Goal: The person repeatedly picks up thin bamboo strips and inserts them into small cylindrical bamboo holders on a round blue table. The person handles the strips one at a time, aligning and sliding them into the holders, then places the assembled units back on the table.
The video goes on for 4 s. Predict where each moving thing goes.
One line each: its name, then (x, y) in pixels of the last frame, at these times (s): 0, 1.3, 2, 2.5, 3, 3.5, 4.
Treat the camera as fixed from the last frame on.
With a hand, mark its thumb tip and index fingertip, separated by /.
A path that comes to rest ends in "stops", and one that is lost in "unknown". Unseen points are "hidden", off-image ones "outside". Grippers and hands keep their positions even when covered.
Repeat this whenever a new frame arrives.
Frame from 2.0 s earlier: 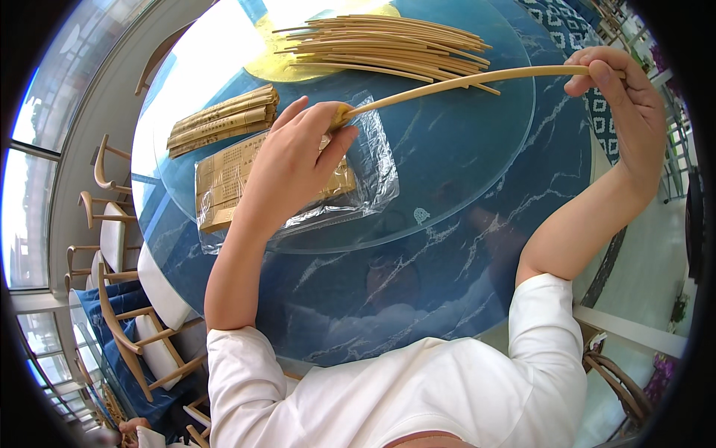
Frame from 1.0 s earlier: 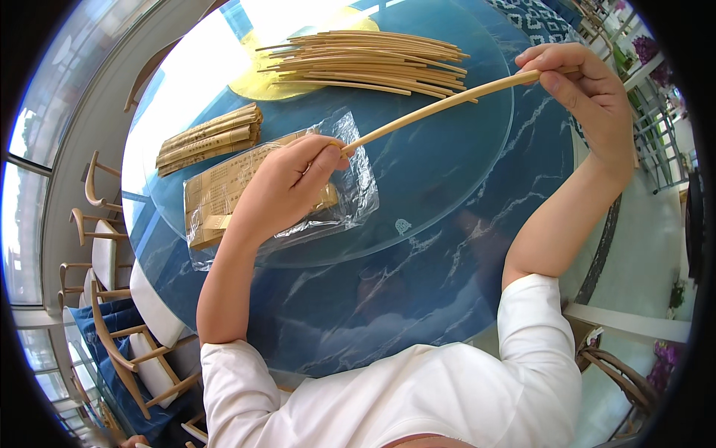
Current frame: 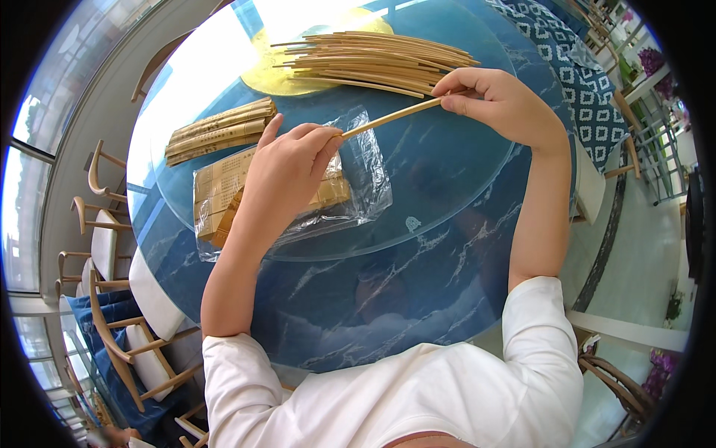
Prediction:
printed brown paper chopstick sleeve: (229, 215) (308, 189) (298, 190) (313, 191) (319, 200) (312, 193) (306, 191)
thin bamboo chopstick: (392, 116) (396, 165) (396, 166) (408, 184) hidden hidden hidden
left hand: (337, 144)/(335, 137) (378, 183)/(370, 186) (371, 179)/(362, 187) (392, 196)/(379, 204) (400, 207)/(393, 209) (391, 194)/(382, 201) (384, 188)/(376, 194)
right hand: (442, 99)/(438, 101) (435, 168)/(430, 144) (452, 172)/(454, 134) (429, 201)/(422, 151) (409, 212)/(409, 159) (414, 219)/(411, 169) (425, 163)/(415, 141)

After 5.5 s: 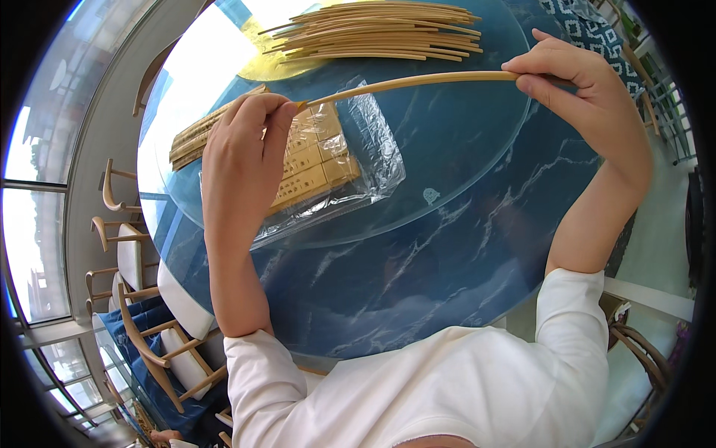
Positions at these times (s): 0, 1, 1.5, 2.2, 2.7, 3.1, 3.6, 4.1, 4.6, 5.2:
printed brown paper chopstick sleeve: (295, 108) (304, 121) (321, 126) (282, 175) (294, 174) (303, 173) (313, 172) (316, 178) stops
thin bamboo chopstick: (420, 80) (411, 96) (406, 97) (395, 127) (410, 149) (414, 145) (416, 150) (416, 149) (413, 151) hidden
left hand: (290, 108)/(280, 112) (291, 119)/(298, 108) (309, 126)/(317, 100) (362, 137)/(373, 105) (383, 164)/(376, 154) (381, 161)/(384, 154) (385, 167)/(380, 177) (390, 169)/(384, 179) (396, 171)/(390, 180) (401, 170)/(394, 179)
right hand: (532, 80)/(517, 72) (506, 94)/(497, 87) (488, 87)/(481, 83) (427, 79)/(397, 65) (476, 143)/(470, 125) (476, 134)/(480, 127) (478, 142)/(484, 136) (471, 144)/(467, 138) (440, 174)/(426, 151) (436, 178)/(414, 157)

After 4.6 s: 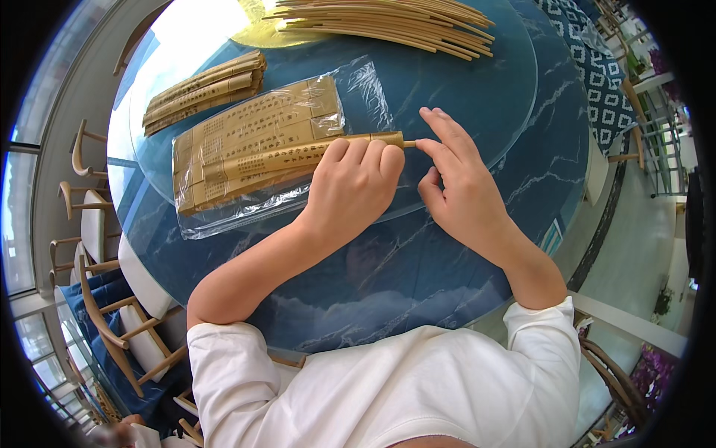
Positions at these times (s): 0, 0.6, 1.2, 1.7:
left hand: (387, 161)/(381, 169) (392, 161)/(385, 169) (390, 160)/(381, 168) (389, 162)/(386, 145)
right hand: (432, 171)/(423, 145) (427, 174)/(409, 149) (428, 173)/(406, 147) (408, 153)/(396, 130)

